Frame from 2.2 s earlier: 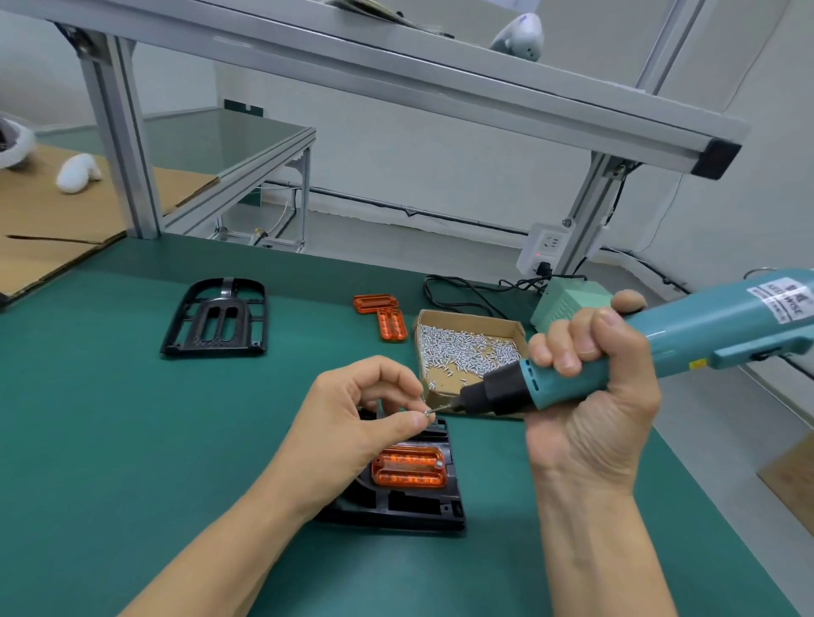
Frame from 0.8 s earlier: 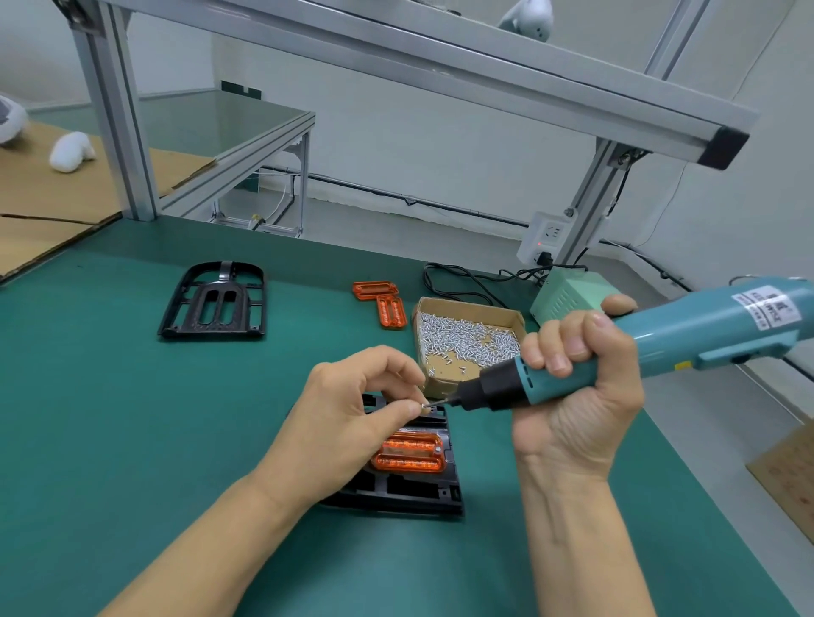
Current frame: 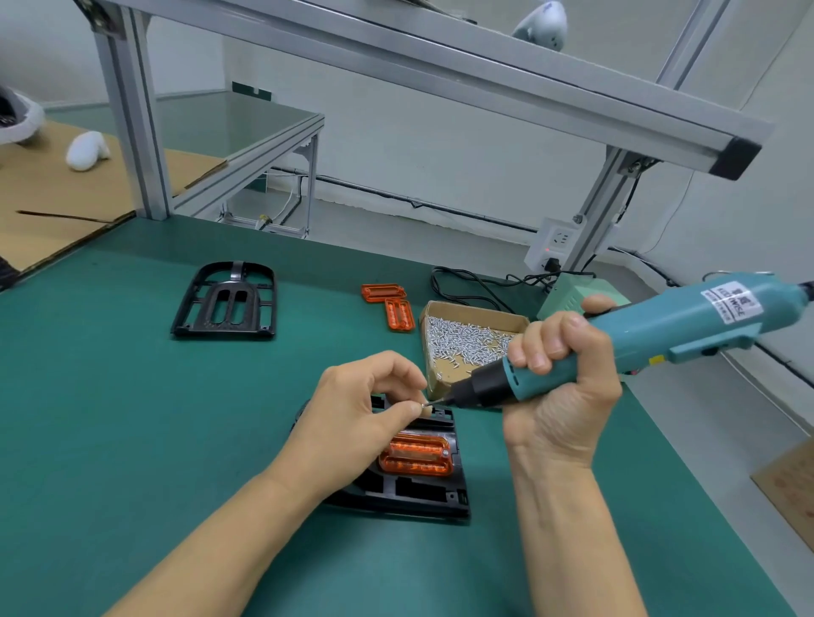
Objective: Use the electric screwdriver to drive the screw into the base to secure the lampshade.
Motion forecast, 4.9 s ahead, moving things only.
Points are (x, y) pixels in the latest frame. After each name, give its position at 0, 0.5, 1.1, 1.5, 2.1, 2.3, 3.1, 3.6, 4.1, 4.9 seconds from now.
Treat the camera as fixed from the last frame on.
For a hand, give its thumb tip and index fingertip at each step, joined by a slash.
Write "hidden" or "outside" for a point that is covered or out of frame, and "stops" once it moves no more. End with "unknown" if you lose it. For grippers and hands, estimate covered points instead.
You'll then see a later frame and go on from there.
teal electric screwdriver: (630, 338) (518, 313) (459, 295) (406, 289) (427, 289) (429, 289) (433, 300) (487, 314) (457, 301) (682, 432)
small silver screw: (426, 405) (383, 441) (379, 448) hidden hidden hidden hidden hidden hidden hidden
left hand: (419, 403)/(426, 392) (370, 389)/(386, 363) (376, 403)/(388, 381) (373, 410)/(381, 394) (373, 412)/(389, 390) (373, 410)/(388, 388) (375, 414)/(377, 418) (380, 418)/(403, 399) (386, 424)/(369, 438) (390, 407)/(415, 384)
right hand: (555, 321)/(580, 306) (450, 323)/(470, 300) (406, 322)/(416, 299) (359, 332)/(360, 303) (377, 325)/(396, 308) (377, 328)/(397, 318) (374, 341)/(391, 312) (403, 341)/(422, 308) (403, 311)/(424, 301) (641, 389)/(655, 409)

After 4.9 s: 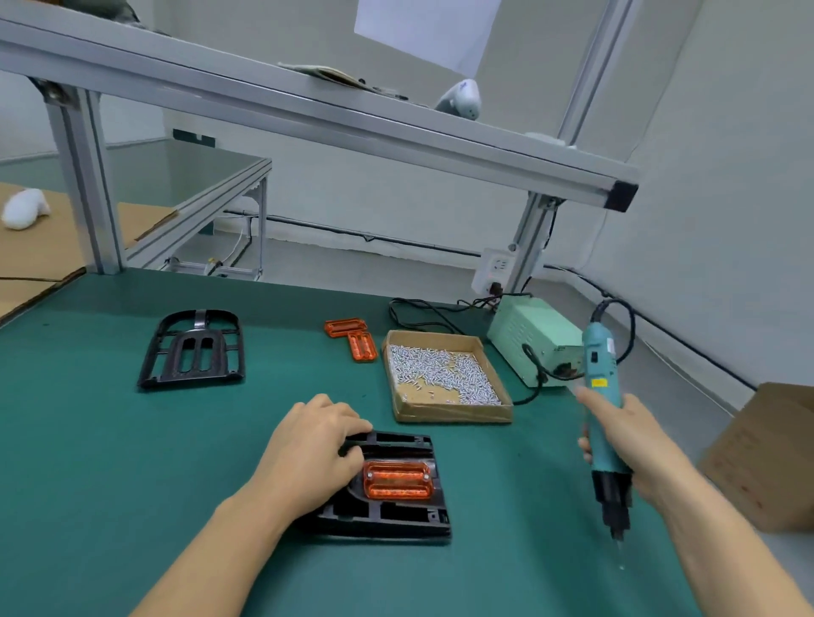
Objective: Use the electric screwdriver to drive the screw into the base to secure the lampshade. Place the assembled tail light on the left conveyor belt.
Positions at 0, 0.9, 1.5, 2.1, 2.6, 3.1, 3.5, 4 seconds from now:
teal electric screwdriver: (605, 420) (565, 459) (556, 445) stops
black tail light base with orange lampshade fitted: (379, 487) (374, 486) (367, 485) (357, 479) (311, 441) (177, 398) outside outside
left hand: (362, 431)/(382, 408) (362, 431)/(379, 407) (363, 508)/(362, 422) (310, 487)/(293, 413) (274, 453)/(225, 416) (149, 418)/(40, 373) outside outside
right hand: (573, 388)/(587, 404) (525, 432)/(572, 452) (393, 454)/(380, 402) (376, 459)/(368, 413) (340, 423)/(334, 389) (203, 387)/(201, 355) outside/(20, 317) outside

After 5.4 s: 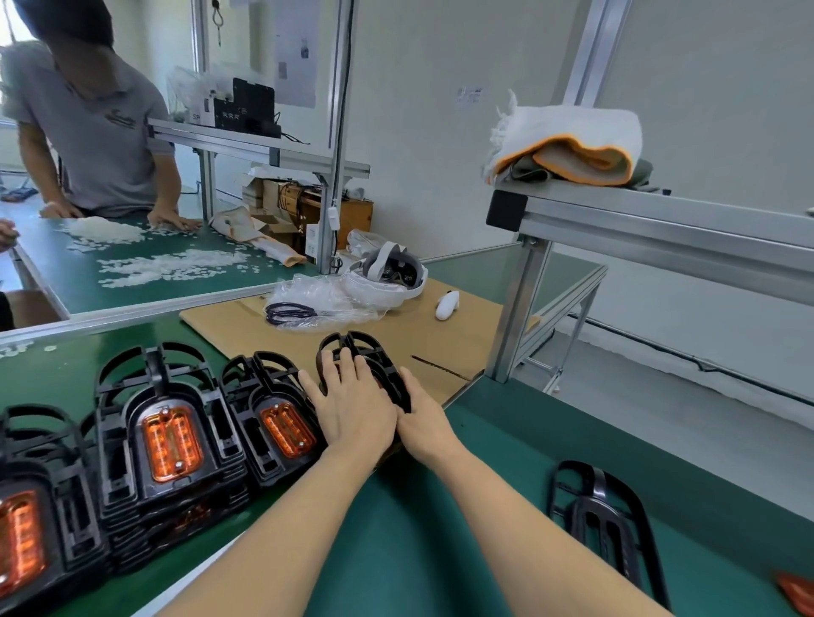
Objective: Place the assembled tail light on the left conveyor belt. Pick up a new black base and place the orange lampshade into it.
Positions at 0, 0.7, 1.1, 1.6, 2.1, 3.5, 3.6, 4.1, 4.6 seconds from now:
black plastic base: (604, 534) (604, 534) (604, 534) (641, 562) outside outside outside outside outside
left hand: (379, 378)/(356, 343) (493, 436)/(479, 395) (560, 497)/(533, 454) (612, 533)/(567, 478) outside/(693, 565) outside outside outside outside
right hand: (389, 398)/(395, 365) (532, 448)/(560, 409) (629, 532)/(664, 503) (670, 566)/(689, 531) outside outside outside outside outside

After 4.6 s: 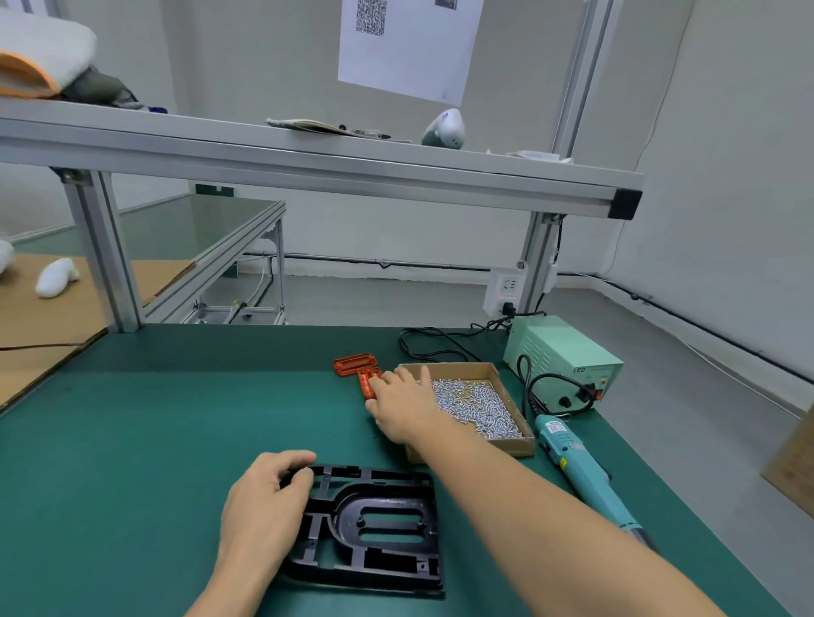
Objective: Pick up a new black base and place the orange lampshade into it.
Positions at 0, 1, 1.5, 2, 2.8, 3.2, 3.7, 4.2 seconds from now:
orange lampshade: (369, 384) (340, 418) (364, 433) (393, 441) (405, 461) (393, 487) (392, 521) (392, 524)
left hand: (305, 470)/(320, 455) (296, 415)/(307, 405) (341, 440)/(344, 404) (388, 449)/(373, 417) (334, 422)/(351, 410) (308, 481)/(348, 466) (309, 485)/(346, 472) (366, 505)/(375, 476)
right hand: (371, 395)/(377, 380) (352, 443)/(354, 438) (400, 460)/(381, 429) (401, 495)/(404, 458) (428, 498)/(425, 449) (412, 521)/(405, 474) (413, 540)/(404, 497) (409, 534)/(399, 487)

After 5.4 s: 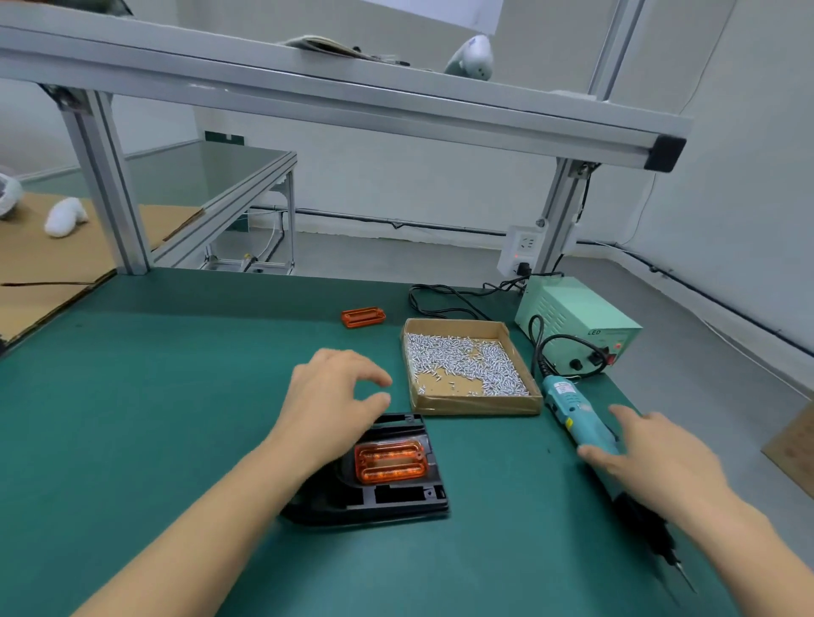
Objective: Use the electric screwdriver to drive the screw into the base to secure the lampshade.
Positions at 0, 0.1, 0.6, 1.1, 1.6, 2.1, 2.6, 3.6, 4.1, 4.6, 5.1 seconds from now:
teal electric screwdriver: (600, 452) (602, 452) (628, 434) (689, 364) (676, 337) (697, 307) (613, 298) (559, 310) (491, 315) (459, 314) (451, 312)
small silver screw: hidden hidden hidden hidden hidden (455, 380) (432, 402) (424, 413) (420, 445) stops
left hand: (388, 387)/(395, 378) (411, 361)/(420, 358) (453, 368)/(461, 372) (454, 367)/(457, 375) (462, 373)/(465, 378) (464, 389)/(459, 381) (432, 419)/(432, 398) (425, 421)/(425, 405) (380, 442)/(421, 455) (370, 452)/(423, 453) (375, 452)/(423, 455)
right hand: (575, 434)/(604, 406) (571, 445)/(602, 418) (587, 460)/(592, 448) (627, 380)/(630, 351) (606, 354)/(615, 329) (635, 299)/(643, 294) (573, 274)/(596, 277) (539, 295)/(559, 283) (460, 323)/(474, 305) (431, 330)/(445, 313) (428, 335)/(439, 309)

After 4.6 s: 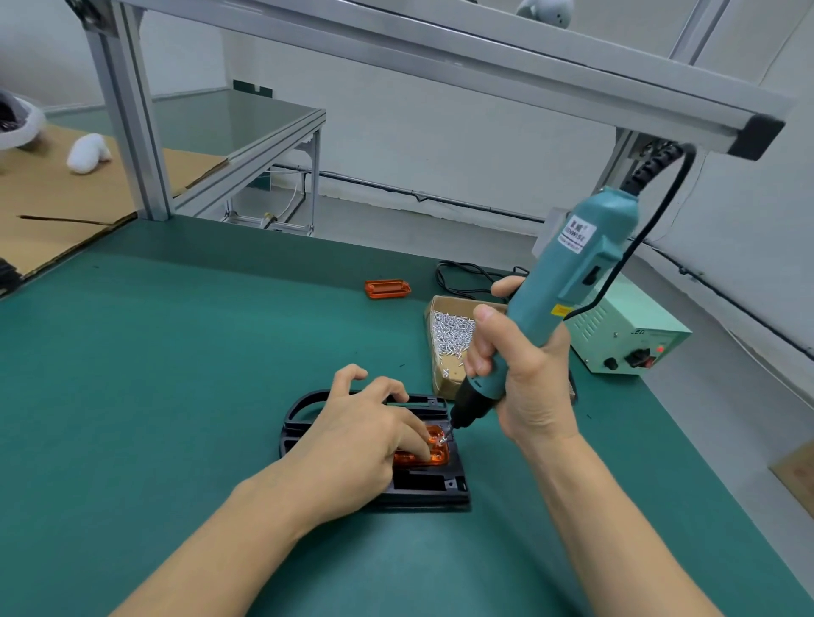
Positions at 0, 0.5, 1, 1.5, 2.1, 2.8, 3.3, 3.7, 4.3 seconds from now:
teal electric screwdriver: (549, 299) (538, 297) (523, 302) (509, 301) (718, 346) (734, 356) (739, 364) (725, 337) (677, 318)
left hand: (390, 433)/(445, 440) (394, 434)/(445, 443) (403, 432)/(446, 445) (403, 434)/(444, 448) (417, 423)/(446, 429) (459, 350)/(459, 353) (477, 327)/(485, 338) (458, 380)/(462, 364) (447, 381)/(451, 372)
right hand: (474, 312)/(491, 294) (469, 316)/(484, 289) (453, 333)/(473, 309) (436, 334)/(452, 307) (639, 313)/(672, 308) (646, 322)/(678, 320) (654, 324)/(684, 325) (654, 299)/(682, 296) (629, 276)/(655, 272)

